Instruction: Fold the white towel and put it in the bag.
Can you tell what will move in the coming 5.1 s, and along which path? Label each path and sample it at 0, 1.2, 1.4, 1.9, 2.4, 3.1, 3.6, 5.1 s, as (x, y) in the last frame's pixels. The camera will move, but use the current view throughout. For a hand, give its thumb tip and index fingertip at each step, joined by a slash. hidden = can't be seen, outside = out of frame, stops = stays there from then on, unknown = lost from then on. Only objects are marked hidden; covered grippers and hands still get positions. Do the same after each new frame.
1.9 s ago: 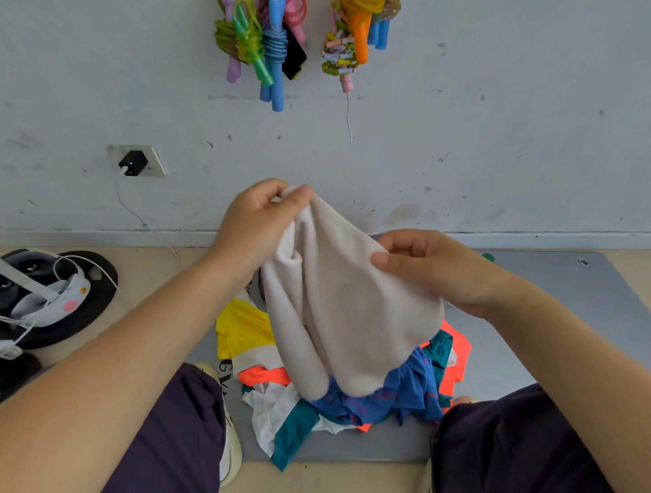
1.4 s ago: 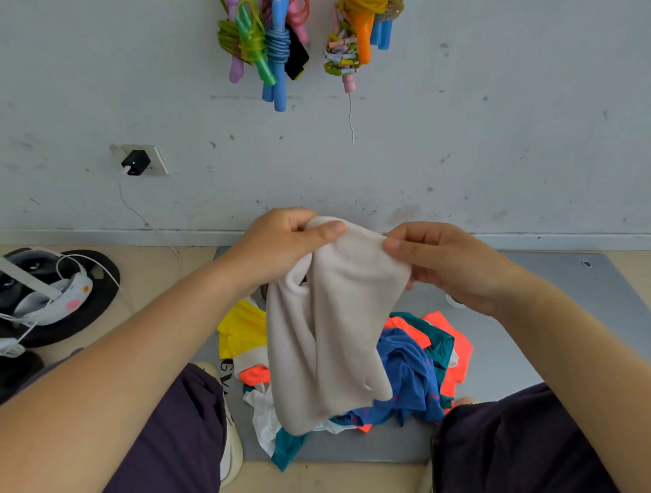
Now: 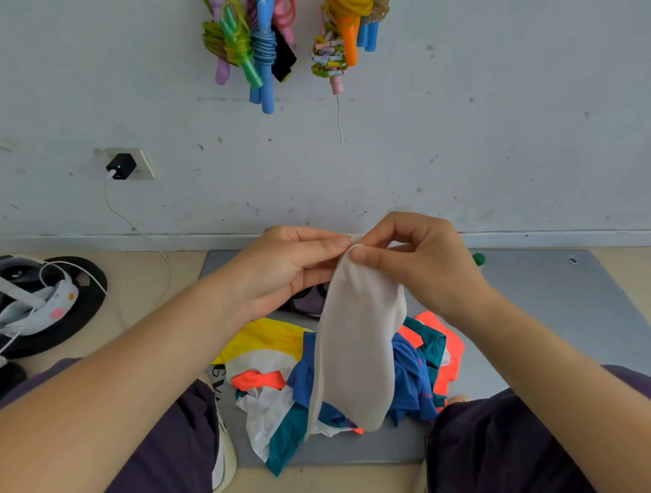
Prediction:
white towel: (356, 335) (348, 310) (361, 301) (340, 286) (353, 262) (353, 241) (331, 285) (351, 268)
left hand: (345, 243)/(361, 243) (311, 242)/(310, 242) (344, 269)/(338, 272) (279, 219)/(280, 226) (280, 203)/(259, 225) (246, 184)/(245, 194) (315, 228)/(317, 231) (305, 221)/(308, 223)
right hand: (350, 254)/(362, 252) (363, 261)/(371, 274) (355, 265)/(361, 273) (415, 250)/(415, 246) (444, 209)/(439, 206) (437, 199)/(440, 209) (377, 260)/(363, 249) (391, 234)/(395, 236)

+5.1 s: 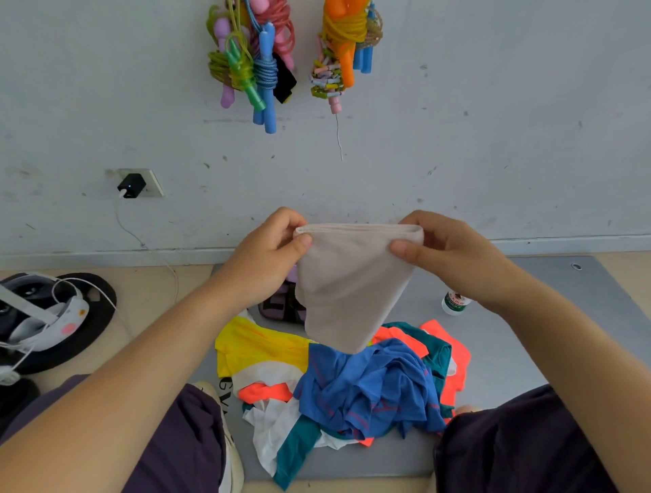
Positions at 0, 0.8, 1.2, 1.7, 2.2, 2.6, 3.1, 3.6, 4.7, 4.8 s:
white towel: (351, 280) (352, 254) (345, 288) (348, 282) (353, 272) (353, 258) (365, 255) (359, 258) (339, 252) (349, 257)
left hand: (307, 236)/(310, 238) (316, 217)/(321, 236) (299, 202)/(303, 186) (313, 240)/(311, 221) (320, 228)/(312, 224) (327, 243)/(340, 230) (336, 252)/(328, 207) (311, 232)/(318, 230) (343, 249)/(331, 230) (356, 263)/(336, 231)
right hand: (388, 247)/(393, 248) (402, 223)/(384, 211) (395, 212)/(393, 214) (390, 243)/(391, 225) (399, 238)/(415, 226) (392, 232)/(371, 235) (390, 232)/(394, 199) (403, 236)/(392, 240) (364, 236)/(381, 228) (364, 237)/(370, 251)

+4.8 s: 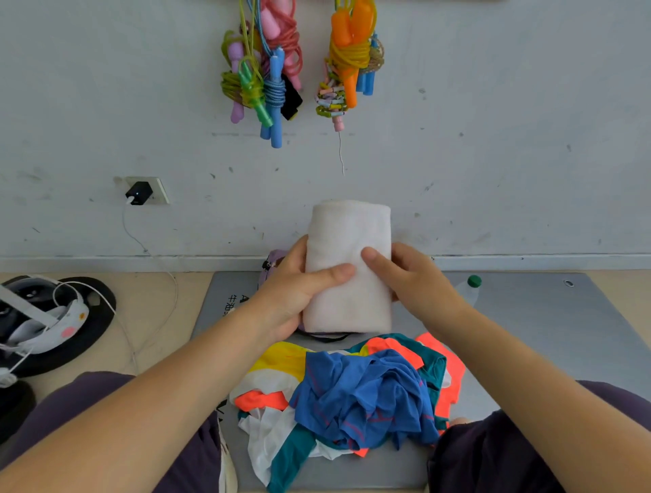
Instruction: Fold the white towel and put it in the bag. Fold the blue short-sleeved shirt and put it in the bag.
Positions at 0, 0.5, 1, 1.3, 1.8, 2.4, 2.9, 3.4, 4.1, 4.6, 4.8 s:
white towel: (349, 266) (338, 249) (349, 241) (327, 265) (348, 278) (341, 284) stops
blue short-sleeved shirt: (363, 399) (363, 399) (363, 399) (363, 399) (363, 399) (363, 399) (363, 399) (353, 403) (382, 323) (357, 344) (369, 335)
purple duffel bag: (275, 266) (275, 266) (319, 270) (313, 264) (305, 240) (307, 234) (314, 249) (317, 294) stops
left hand: (356, 271)/(337, 242) (338, 217)/(326, 210) (318, 282)/(308, 269) (310, 276)/(294, 265) (313, 265)/(305, 245) (316, 282)/(306, 256) (317, 282)/(312, 281) (323, 358)/(310, 363) (367, 283)/(373, 283) (340, 294)/(324, 304) (333, 283)/(313, 301)
right hand: (364, 248)/(369, 261) (340, 240)/(338, 245) (348, 243)/(354, 236) (337, 271)/(337, 269) (353, 275)/(355, 270) (341, 271)/(348, 274) (345, 286)/(347, 282) (371, 367)/(375, 368) (390, 216)/(391, 236) (423, 244)/(422, 263) (423, 253)/(428, 274)

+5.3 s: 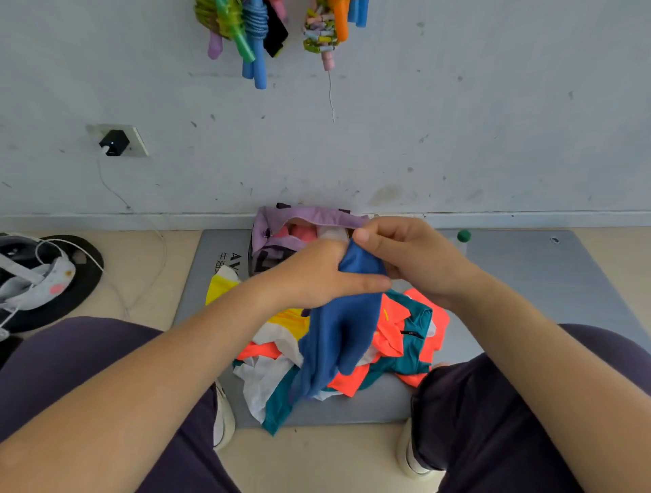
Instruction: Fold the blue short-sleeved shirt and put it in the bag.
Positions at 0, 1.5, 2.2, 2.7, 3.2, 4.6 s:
blue short-sleeved shirt: (341, 315) (315, 307) (329, 288) (338, 290) (337, 295) (317, 287)
left hand: (390, 280)/(374, 270) (353, 248)/(355, 250) (323, 210)/(329, 217) (335, 194)/(332, 218) (356, 273)/(363, 255) (323, 199)/(332, 223)
right hand: (355, 231)/(351, 249) (386, 229)/(389, 243) (354, 227)/(353, 228) (376, 221)/(370, 236) (399, 194)/(391, 212) (348, 251)/(351, 224)

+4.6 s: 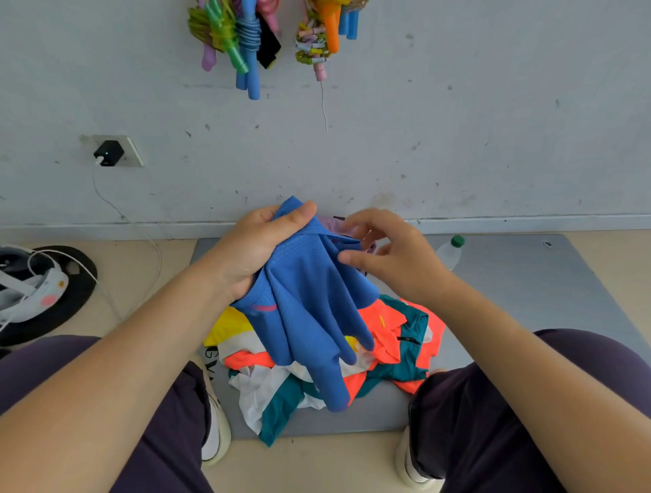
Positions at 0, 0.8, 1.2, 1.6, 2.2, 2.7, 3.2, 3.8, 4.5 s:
blue short-sleeved shirt: (310, 295) (344, 315) (338, 324) (348, 306) (339, 310) (336, 312) (335, 326) (332, 327) (345, 315)
left hand: (315, 207)/(324, 231) (344, 273)/(331, 283) (356, 276)/(356, 274) (311, 257)/(297, 276) (298, 264)/(298, 245) (293, 245)/(292, 242) (313, 233)/(320, 244) (326, 230)/(331, 236) (326, 237)/(325, 235)
right hand: (341, 258)/(343, 231) (381, 211)/(384, 226) (353, 228)/(355, 243) (424, 191)/(423, 206) (425, 202)/(422, 214) (402, 208)/(400, 220) (360, 245)/(341, 254) (331, 246)/(344, 250) (372, 224)/(377, 227)

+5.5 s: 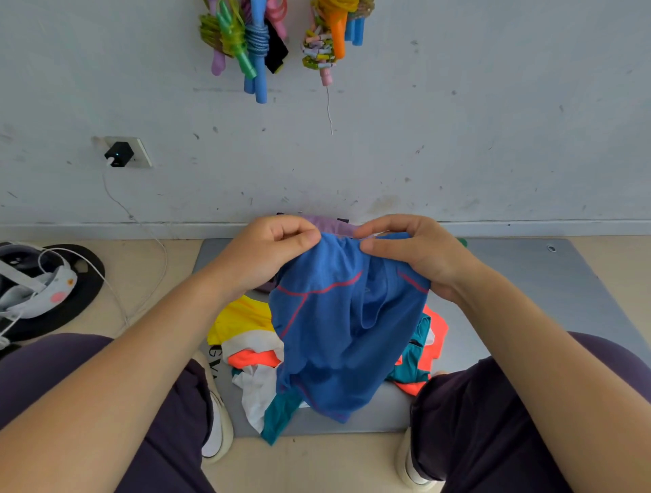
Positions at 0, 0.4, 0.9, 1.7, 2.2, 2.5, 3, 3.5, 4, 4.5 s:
blue short-sleeved shirt: (341, 320) (339, 326) (340, 326) (340, 326) (330, 302) (323, 281) (334, 251) (332, 352) (319, 365) (323, 361)
left hand: (315, 234)/(322, 244) (305, 261)/(306, 263) (329, 249)/(332, 250) (291, 224)/(283, 242) (229, 201)/(218, 226) (233, 149)/(209, 181) (193, 72)/(204, 121) (197, 165)/(181, 203) (273, 296)/(257, 303) (279, 288)/(275, 284)
right hand: (360, 248)/(357, 235) (364, 249)/(360, 244) (351, 247)/(349, 231) (362, 238)/(373, 226) (422, 211)/(427, 219) (411, 154)/(418, 192) (470, 69)/(439, 98) (473, 225)/(467, 252) (362, 289)/(369, 299) (358, 283)/(363, 287)

